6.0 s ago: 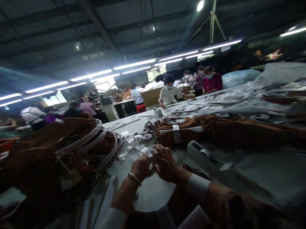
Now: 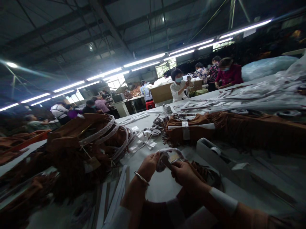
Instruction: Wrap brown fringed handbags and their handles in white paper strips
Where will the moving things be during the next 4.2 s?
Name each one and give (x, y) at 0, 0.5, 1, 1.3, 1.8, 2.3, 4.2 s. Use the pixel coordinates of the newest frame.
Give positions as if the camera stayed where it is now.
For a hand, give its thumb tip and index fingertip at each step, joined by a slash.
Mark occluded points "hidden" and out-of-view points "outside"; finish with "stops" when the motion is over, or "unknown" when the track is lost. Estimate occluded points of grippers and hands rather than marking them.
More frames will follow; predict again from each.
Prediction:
left hand: (160, 152)/(164, 159) (160, 152)/(163, 160) (159, 153)/(162, 161) (159, 154)/(161, 161) (162, 160)/(162, 166) (164, 162)/(162, 164) unknown
right hand: (166, 162)/(170, 169) (164, 163)/(168, 169) (165, 165)/(168, 170) (164, 164)/(165, 169) (163, 160)/(160, 160) (163, 158)/(162, 160) (165, 168)/(166, 171)

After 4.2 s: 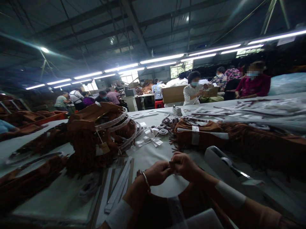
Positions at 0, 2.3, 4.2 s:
brown fringed handbag: (177, 207) (201, 206) (181, 221)
right hand: (172, 165)/(173, 169) (267, 201)/(277, 213) unknown

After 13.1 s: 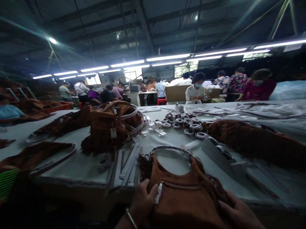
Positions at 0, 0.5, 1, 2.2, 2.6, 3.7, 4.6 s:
brown fringed handbag: (184, 194) (176, 193) (177, 191) (176, 189) (177, 190) (173, 182) (189, 174)
left hand: (157, 182)/(155, 186) (152, 156)/(151, 157) (159, 154)/(156, 152) (156, 156)/(153, 158) (157, 159)/(154, 154) (171, 145)/(171, 143) (166, 151)/(167, 153)
right hand: (219, 198)/(214, 187) (192, 186)/(186, 177) (187, 193)/(178, 182) (199, 182)/(191, 174) (197, 180)/(192, 174) (176, 144)/(174, 146) (175, 149)/(176, 151)

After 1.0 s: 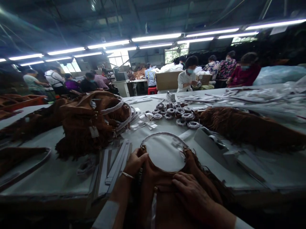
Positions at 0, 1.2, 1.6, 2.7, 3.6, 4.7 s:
brown fringed handbag: (170, 194) (168, 189) (170, 192) (166, 181) (182, 168) (166, 178)
left hand: (149, 154)/(146, 151) (146, 154)/(143, 157) (146, 160)/(144, 153) (162, 141)/(162, 138) (157, 146)/(158, 148) (164, 142)/(162, 145)
right hand: (181, 193)/(171, 182) (192, 178)/(184, 170) (191, 176)/(185, 171) (167, 139)/(166, 141) (167, 143)/(168, 145) (165, 149)/(161, 147)

